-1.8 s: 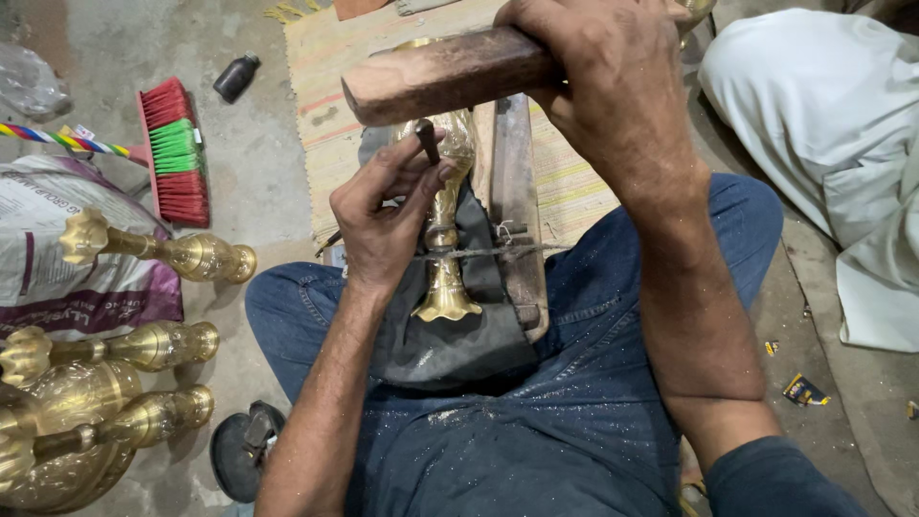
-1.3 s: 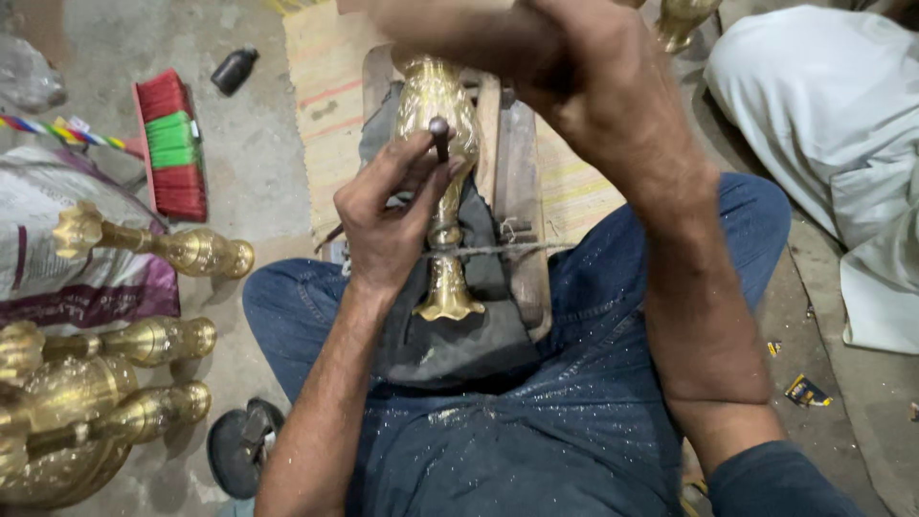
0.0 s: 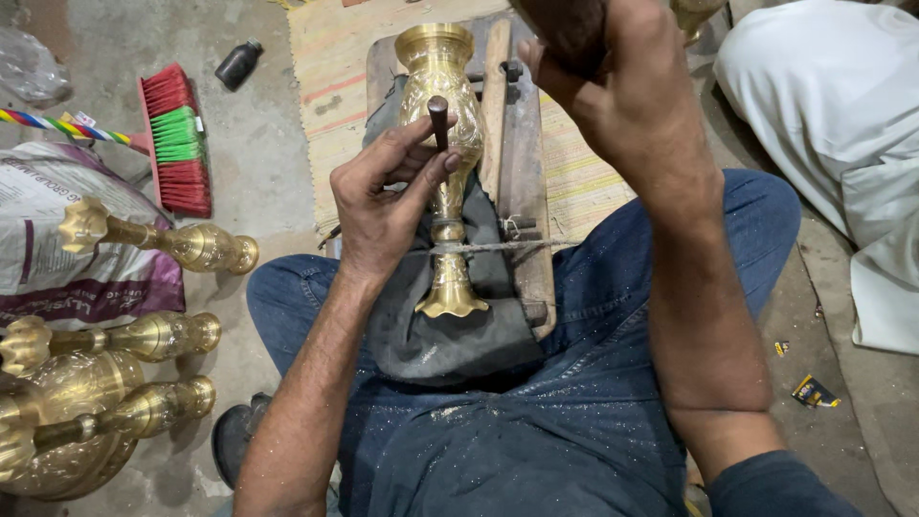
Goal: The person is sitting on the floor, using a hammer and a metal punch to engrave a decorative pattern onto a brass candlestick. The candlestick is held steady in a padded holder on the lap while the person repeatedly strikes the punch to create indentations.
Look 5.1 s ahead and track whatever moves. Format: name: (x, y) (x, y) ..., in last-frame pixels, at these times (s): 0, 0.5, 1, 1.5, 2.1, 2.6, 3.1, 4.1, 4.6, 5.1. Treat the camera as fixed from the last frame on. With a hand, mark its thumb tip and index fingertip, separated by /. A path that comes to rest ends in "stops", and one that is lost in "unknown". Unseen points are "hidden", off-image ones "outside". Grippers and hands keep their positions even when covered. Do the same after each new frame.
wooden mallet bar: (577, 29) (526, 45) (538, 66) (516, 43) (528, 69) (519, 54) (526, 42) (534, 57) (531, 51) (553, 74)
right hand: (541, 61)/(559, 17) (521, 65)/(538, 26) (538, 70)/(544, 28) (535, 73)/(542, 39) (536, 78)/(540, 35) (541, 65)/(555, 29) (534, 63)/(553, 21) (561, 69)/(558, 17) (553, 66)/(565, 26) (561, 71)/(561, 35)

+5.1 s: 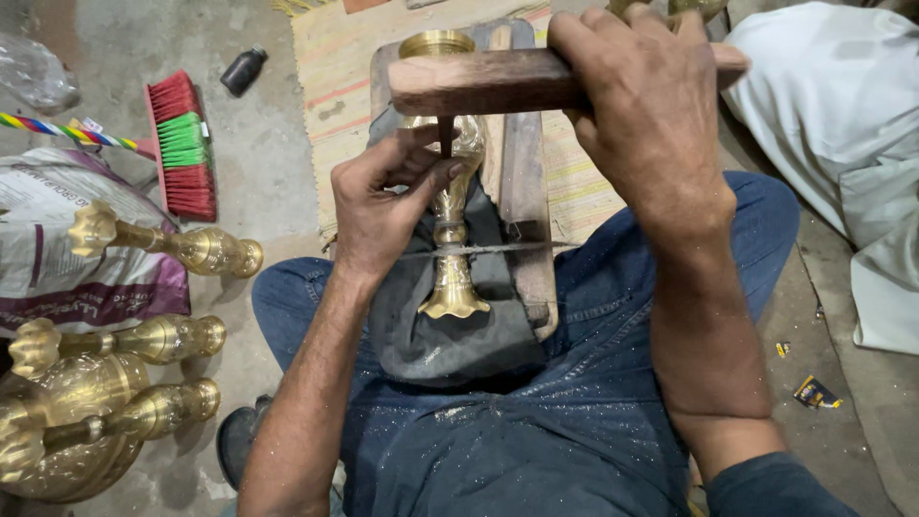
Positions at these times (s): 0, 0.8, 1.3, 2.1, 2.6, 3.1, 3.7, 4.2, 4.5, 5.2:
wooden mallet bar: (553, 79) (544, 65) (595, 40) (542, 83) (546, 57) (603, 48) (554, 86) (558, 59) (577, 60) (446, 66)
dark metal punch: (445, 138) (459, 134) (456, 130) (454, 134) (450, 135) (442, 131) (459, 140) (444, 144) (450, 147) (457, 298)
left hand: (448, 168)/(439, 140) (452, 161)/(451, 120) (454, 163)/(451, 118) (453, 168)/(451, 130) (449, 162)/(449, 118) (444, 154)/(441, 111) (453, 162)/(451, 121) (443, 169)/(448, 131) (449, 172)/(450, 138) (462, 294)/(456, 277)
right hand: (561, 76)/(560, 41) (561, 69)/(566, 44) (554, 61)/(563, 41) (555, 85)/(558, 58) (546, 87)/(555, 48) (542, 67)/(561, 50) (566, 85)/(569, 56) (549, 83)/(566, 31) (531, 78)/(549, 28) (419, 139)/(465, 13)

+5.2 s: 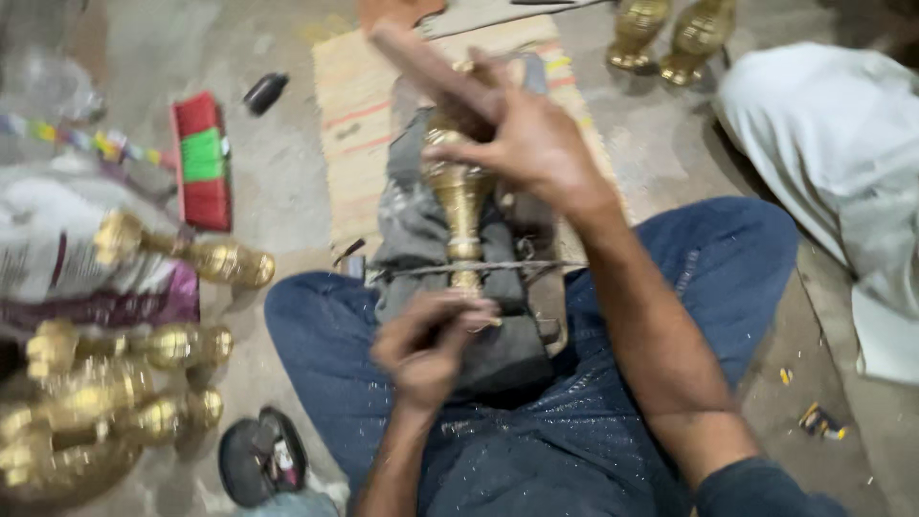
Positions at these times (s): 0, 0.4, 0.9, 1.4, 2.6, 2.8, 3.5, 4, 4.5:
wooden mallet bar: (462, 93) (479, 93) (473, 98) (557, 85) (576, 79) (574, 80) (564, 85) (581, 83) (571, 86)
dark metal punch: (467, 313) (607, 309) (441, 208) (474, 159) stops
left hand: (471, 309)/(466, 293) (603, 319)/(608, 292) (472, 233)/(460, 203) (476, 192)/(469, 150) (476, 192)/(469, 155) (479, 191)/(472, 160) (478, 191)/(472, 150) stops
right hand: (434, 160)/(482, 46) (453, 150)/(462, 60) (450, 154)/(456, 60) (551, 118)/(554, 62) (554, 112)/(566, 76) (570, 110)/(576, 89) (552, 115)/(565, 78) (558, 114)/(558, 92) (565, 110)/(576, 70)

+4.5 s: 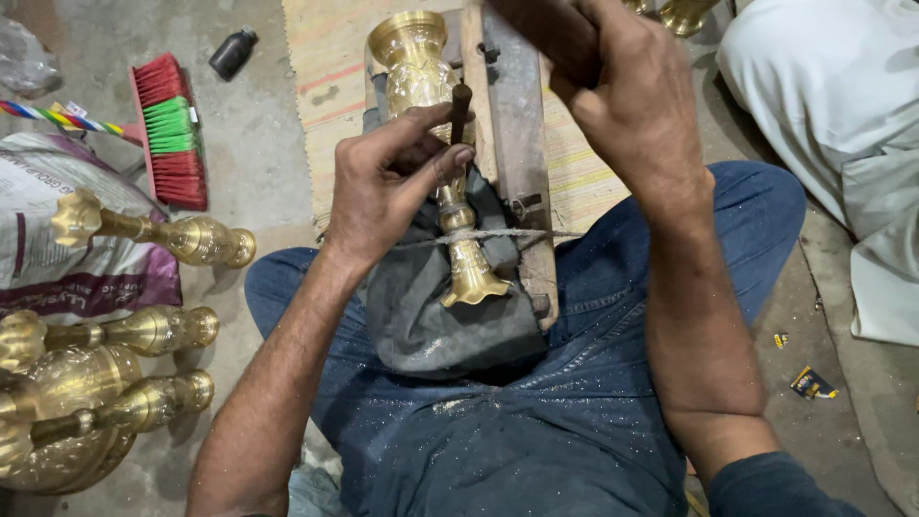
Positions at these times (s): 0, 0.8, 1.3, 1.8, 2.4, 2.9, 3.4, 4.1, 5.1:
wooden mallet bar: (563, 37) (538, 55) (532, 51) (536, 74) (545, 33) (549, 74) (539, 61) (552, 32) (560, 22)
right hand: (557, 65)/(569, 18) (555, 74)/(556, 45) (545, 70)/(558, 41) (556, 73)/(558, 32) (548, 67)/(573, 44) (563, 79)/(561, 49) (558, 76)/(562, 47) (549, 77)/(560, 42) (547, 57)/(559, 31)

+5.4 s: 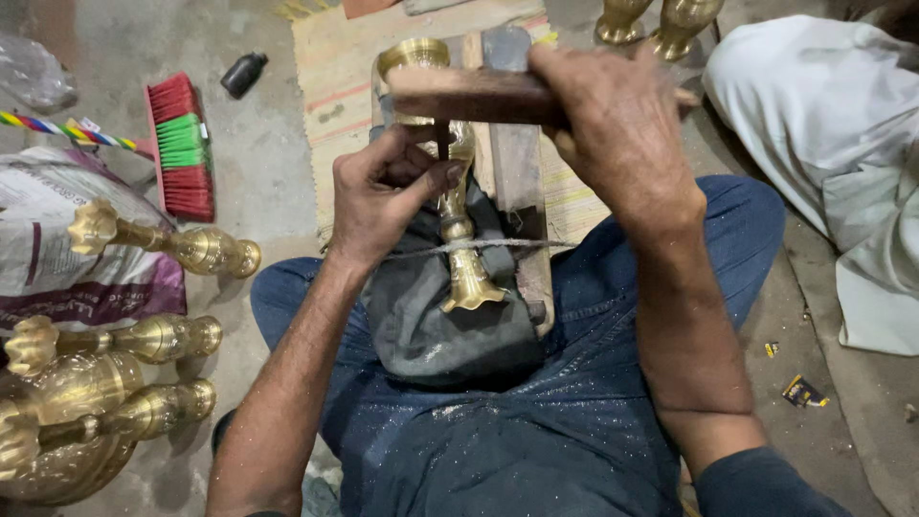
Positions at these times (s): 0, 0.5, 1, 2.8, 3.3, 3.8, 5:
wooden mallet bar: (531, 98) (574, 31) (540, 40) (501, 53) hidden hidden (497, 47)
dark metal punch: (442, 141) (439, 134) (438, 131) (426, 137) (423, 134) (329, 154) (427, 148)
left hand: (448, 168)/(435, 143) (441, 168)/(435, 126) (449, 167)/(434, 134) (441, 163)/(426, 128) (443, 165)/(425, 138) (371, 167)/(353, 149) (444, 172)/(422, 138)
right hand: (544, 112)/(542, 55) (539, 63)/(561, 24) (546, 80)/(552, 43) (528, 47)/(520, 14) unknown

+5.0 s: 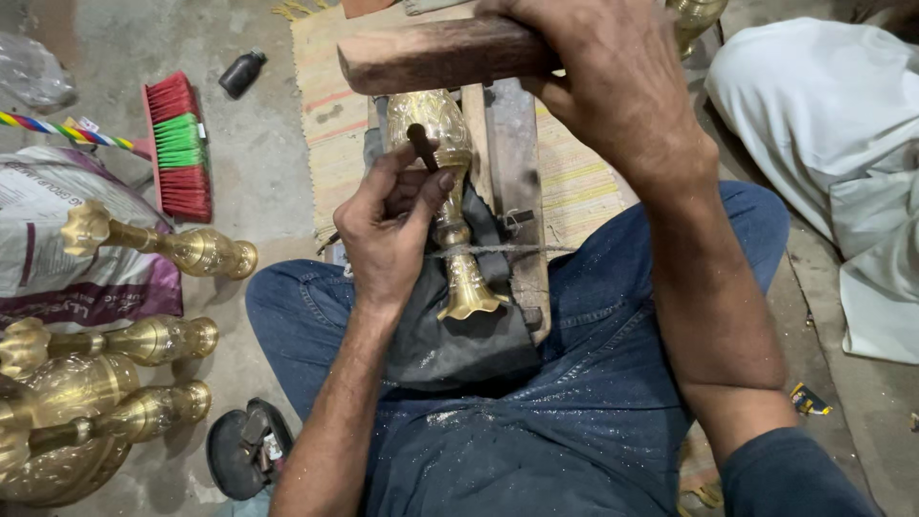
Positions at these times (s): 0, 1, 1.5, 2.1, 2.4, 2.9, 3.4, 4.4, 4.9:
wooden mallet bar: (495, 49) (531, 30) (494, 56) (512, 79) (495, 51) (509, 51) (502, 49) (515, 79) hidden
right hand: (523, 72)/(513, 10) (529, 63)/(545, 17) (527, 77)/(523, 36) (532, 71)/(531, 40) (524, 75)/(529, 34) (535, 77)/(531, 37) (532, 81)/(529, 47) (532, 79)/(533, 55) unknown

